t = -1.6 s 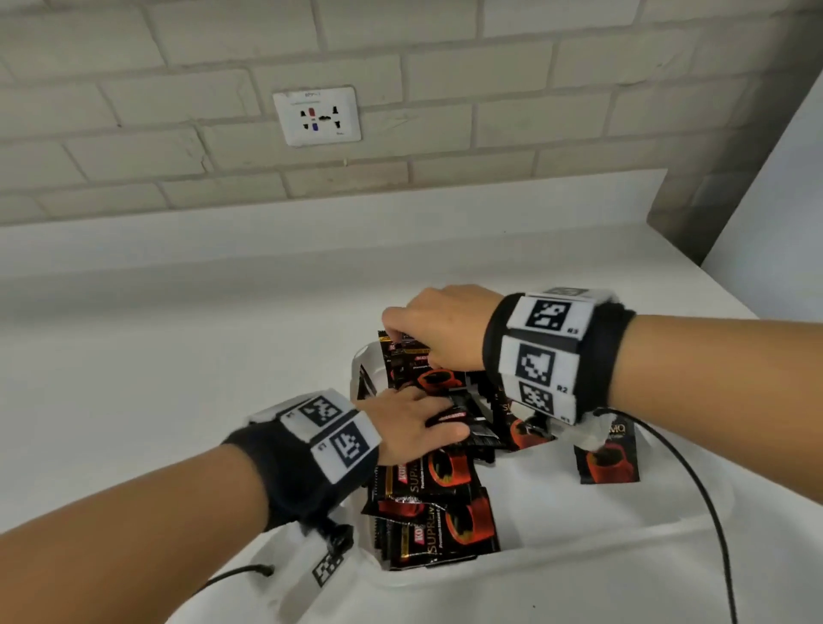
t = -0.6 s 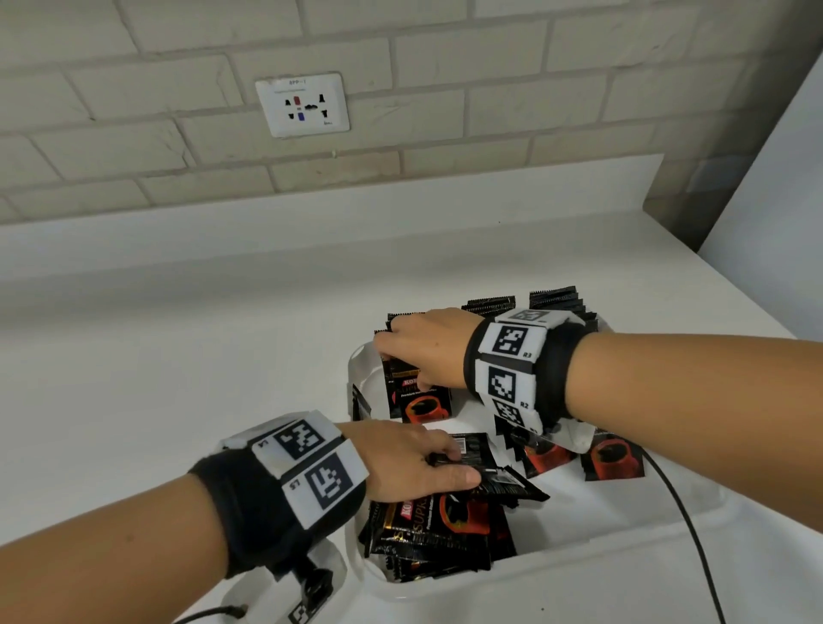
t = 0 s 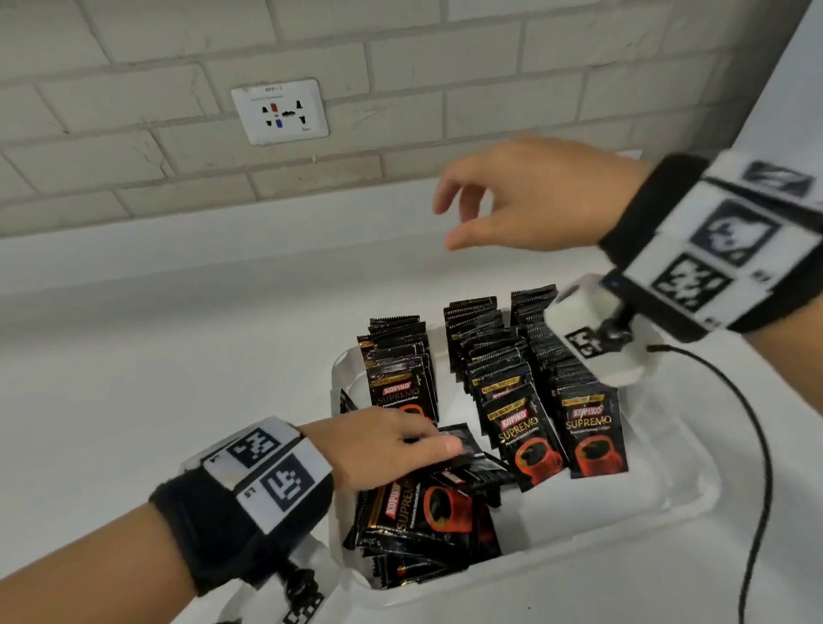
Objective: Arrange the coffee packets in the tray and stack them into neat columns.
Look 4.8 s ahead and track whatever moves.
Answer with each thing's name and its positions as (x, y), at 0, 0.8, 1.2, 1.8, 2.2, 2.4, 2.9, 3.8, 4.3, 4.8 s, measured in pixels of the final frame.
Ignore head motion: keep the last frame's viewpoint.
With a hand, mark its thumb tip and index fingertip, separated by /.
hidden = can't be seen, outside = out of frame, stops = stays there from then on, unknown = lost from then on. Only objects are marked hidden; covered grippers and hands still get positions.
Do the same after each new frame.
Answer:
loose pile of black coffee packets: (431, 508) (426, 502) (426, 502) (426, 502) (426, 502) (426, 502) (426, 502) (436, 505) (455, 514) (473, 528)
black Kopiko coffee packet: (347, 403) hidden hidden hidden (349, 420) (344, 413) (428, 406) (654, 435) (659, 434) (680, 412)
pair of black coffee packets: hidden hidden hidden hidden hidden hidden hidden (453, 447) (440, 421) (330, 339)
left hand: (465, 436)/(456, 444) (369, 310)/(401, 338) (375, 298)/(398, 334) (364, 409)/(382, 393) (352, 422)/(368, 371) (338, 398)/(356, 357) (439, 364)/(470, 298) (481, 473)/(466, 438) (431, 412)/(460, 409) (306, 357)/(303, 334)
right hand: (437, 238)/(430, 210) (391, 284)/(405, 315) (402, 274)/(417, 304) (587, 277)/(532, 241) (564, 460)/(524, 395) (601, 514)/(513, 413) (497, 517)/(467, 362) (640, 448)/(619, 399) (642, 450)/(624, 406) (660, 443)/(638, 352)

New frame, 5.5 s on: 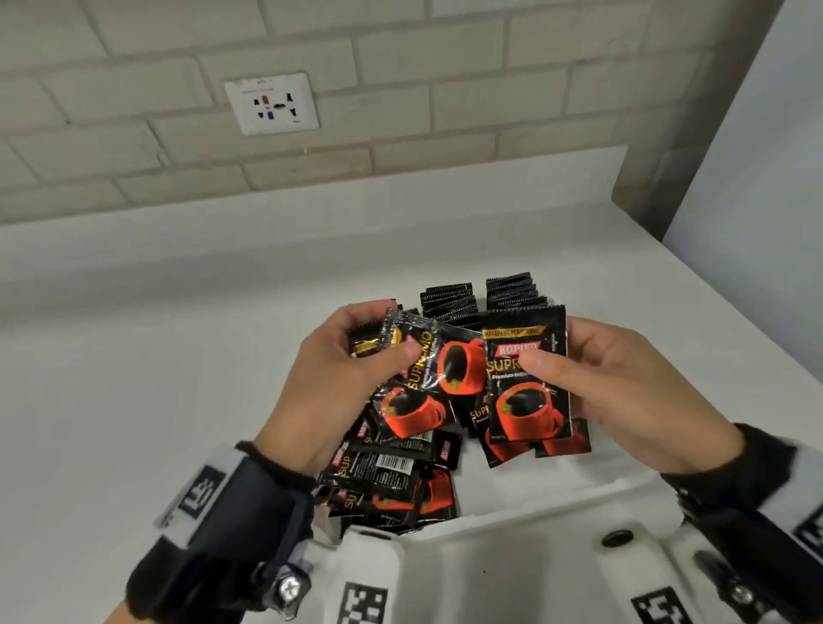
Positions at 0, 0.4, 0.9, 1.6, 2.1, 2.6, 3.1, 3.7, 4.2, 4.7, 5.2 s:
loose pile of black coffee packets: (392, 476) (392, 476) (392, 476) (392, 476) (392, 476) (392, 476) (392, 476) (392, 476) (392, 476) (373, 463) (385, 466)
black Kopiko coffee packet: (526, 376) (516, 395) (485, 391) (510, 402) (501, 348) (516, 338) (531, 369) (415, 360) (386, 371) (376, 363) (381, 371)
pair of black coffee packets: (424, 371) (445, 366) (456, 336) (507, 392) (500, 348) (513, 341) (528, 369) (415, 358) (386, 368) (376, 361) (381, 369)
black Kopiko coffee packet: (360, 386) (360, 386) (360, 386) (360, 386) (361, 387) (363, 387) (389, 369) (387, 373) (374, 367) hidden hidden
left hand: (424, 350)/(405, 303) (453, 343)/(447, 310) (460, 348)/(452, 319) (500, 392)/(517, 339) (403, 360)/(391, 283) (336, 379)/(340, 354) (375, 352)/(373, 345) (389, 338)/(397, 335) (359, 346)/(360, 325) (420, 416)/(420, 403) (434, 432)/(417, 420)
right hand: (511, 363)/(498, 333) (497, 376)/(502, 364) (480, 371)/(492, 366) (540, 447)/(532, 371) (491, 338)/(464, 307) (508, 332)/(492, 308) (526, 358)/(504, 317) (411, 340)/(400, 334) (390, 354)/(372, 348) (389, 352)/(381, 347) (383, 353)/(372, 350)

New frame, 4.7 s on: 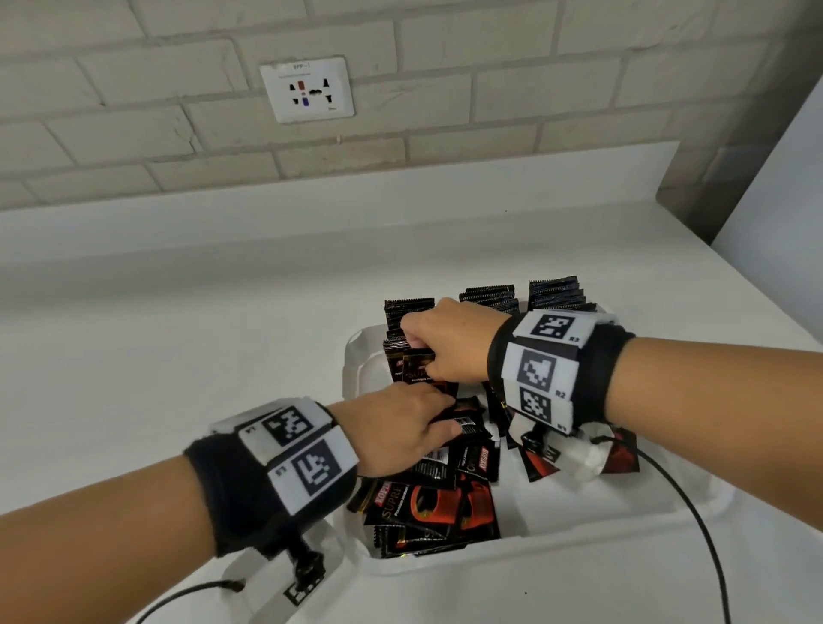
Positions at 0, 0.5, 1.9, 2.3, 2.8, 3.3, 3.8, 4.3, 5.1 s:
loose pile of black coffee packets: (427, 482) (433, 486) (436, 496) (445, 488) stops
black Kopiko coffee packet: (414, 367) (418, 374) (432, 381) (430, 379) (428, 378) (432, 384) hidden hidden hidden
left hand: (461, 425)/(456, 409) (474, 442)/(451, 426) (450, 415)/(451, 416) (452, 409)/(456, 407) (444, 413)/(447, 406) (441, 397)/(446, 388) (448, 398)/(442, 389) (428, 394)/(438, 365) (483, 397)/(495, 345)
right hand: (427, 354)/(420, 350) (421, 355)/(409, 351) (452, 340)/(445, 329) (439, 348)/(442, 346) (424, 354)/(430, 340) (575, 365)/(583, 359) (410, 325)/(427, 295) (396, 323)/(433, 293) (609, 324)/(573, 301)

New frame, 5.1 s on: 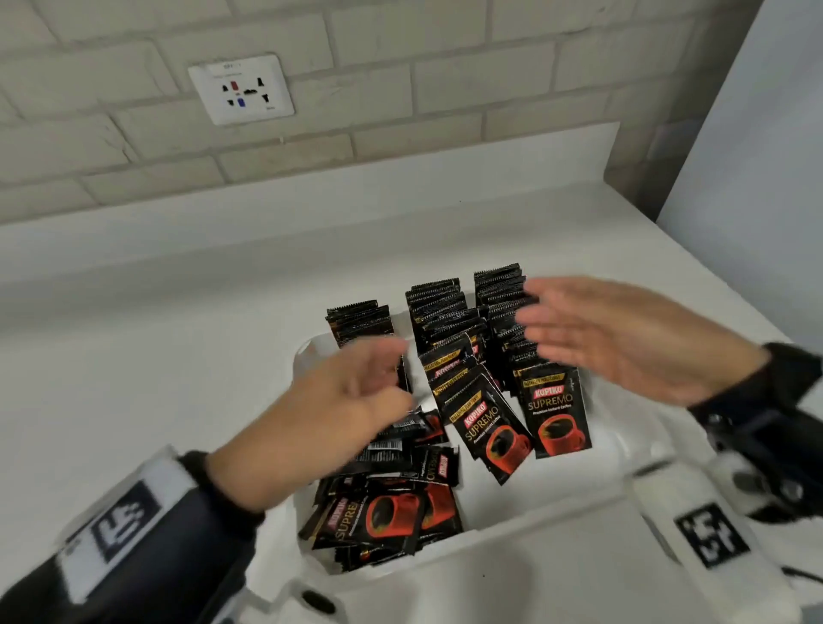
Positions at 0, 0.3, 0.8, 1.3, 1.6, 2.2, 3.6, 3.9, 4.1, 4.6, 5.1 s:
white plastic tray: (473, 431) (473, 431) (473, 431) (473, 431) (473, 431) (473, 431) (473, 431) (473, 431) (438, 387) (479, 426) (480, 432)
column of black coffee packets: (460, 376) (465, 374) (455, 357) (448, 338) (448, 337) (443, 334) (422, 318) (425, 328) (425, 329) (476, 368) (479, 372)
left hand: (421, 391)/(431, 338) (465, 401)/(451, 364) (457, 395)/(424, 312) (459, 372)/(406, 297) (460, 360)/(404, 291) (445, 359)/(392, 288) (433, 344)/(381, 282) (424, 345)/(376, 283) (426, 345)/(377, 283) (466, 380)/(439, 301) (489, 412)/(443, 298)
right hand: (530, 309)/(510, 288) (507, 422)/(483, 440) (475, 447)/(473, 466) (468, 403)/(444, 392) (458, 402)/(446, 374) (440, 405)/(437, 384) (440, 367)/(436, 351) (485, 368)/(462, 353) (550, 427)/(529, 412) (580, 498)/(578, 551) (513, 298)/(505, 294)

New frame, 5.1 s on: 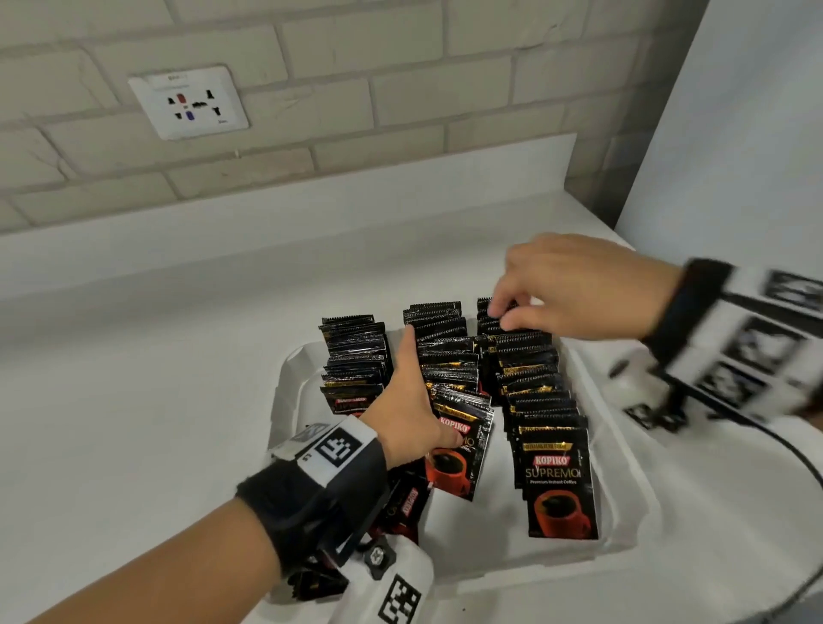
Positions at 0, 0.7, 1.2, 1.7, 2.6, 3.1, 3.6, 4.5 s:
loose pile of black coffee packets: (386, 517) (386, 517) (386, 517) (386, 517) (353, 524) (356, 512) (357, 514) (324, 511)
bunch of black coffee packets: hidden hidden hidden hidden hidden (381, 459) (377, 459) (282, 423)
left hand: (463, 434)/(411, 317) (462, 424)/(394, 311) (452, 418)/(392, 302) (452, 419)/(401, 296) (348, 518)/(376, 445) (371, 496)/(392, 419) (345, 478)/(395, 417) (232, 473)/(304, 385)
right hand: (480, 318)/(472, 313) (448, 336)/(454, 336) (450, 324)/(445, 324) (451, 316)/(458, 322) (516, 595)/(496, 569) outside/(510, 558) outside/(507, 553) outside/(513, 536)

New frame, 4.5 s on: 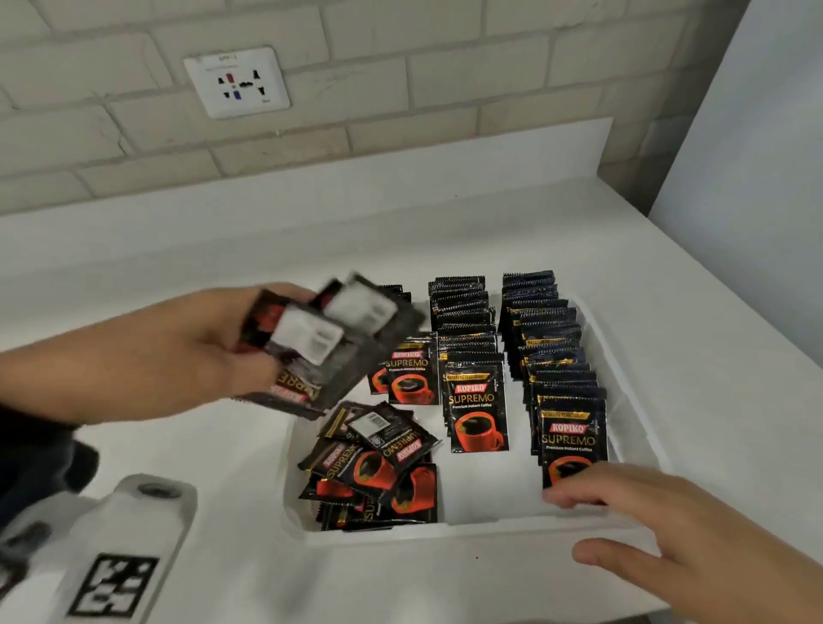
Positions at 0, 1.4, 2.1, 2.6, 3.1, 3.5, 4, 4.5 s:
bunch of black coffee packets: (328, 345) (462, 355) (442, 344) (459, 360) (473, 395) (418, 376) (416, 381) (421, 371)
black Kopiko coffee packet: hidden hidden hidden (527, 354) (524, 368) (524, 327) (577, 273) (462, 345)
left hand: (286, 382)/(347, 315) (491, 332)/(497, 311) (460, 323)/(494, 301) (491, 353)/(519, 342) (520, 400)/(513, 361) (453, 376)/(462, 348) (452, 377)/(457, 348) (443, 325)/(465, 318)
right hand: (614, 585)/(528, 476) (515, 373)/(504, 289) (516, 351)/(497, 318) (521, 351)/(529, 346) (506, 336)/(500, 341) (535, 294)/(523, 297) (600, 268)/(567, 218) (448, 328)/(460, 299)

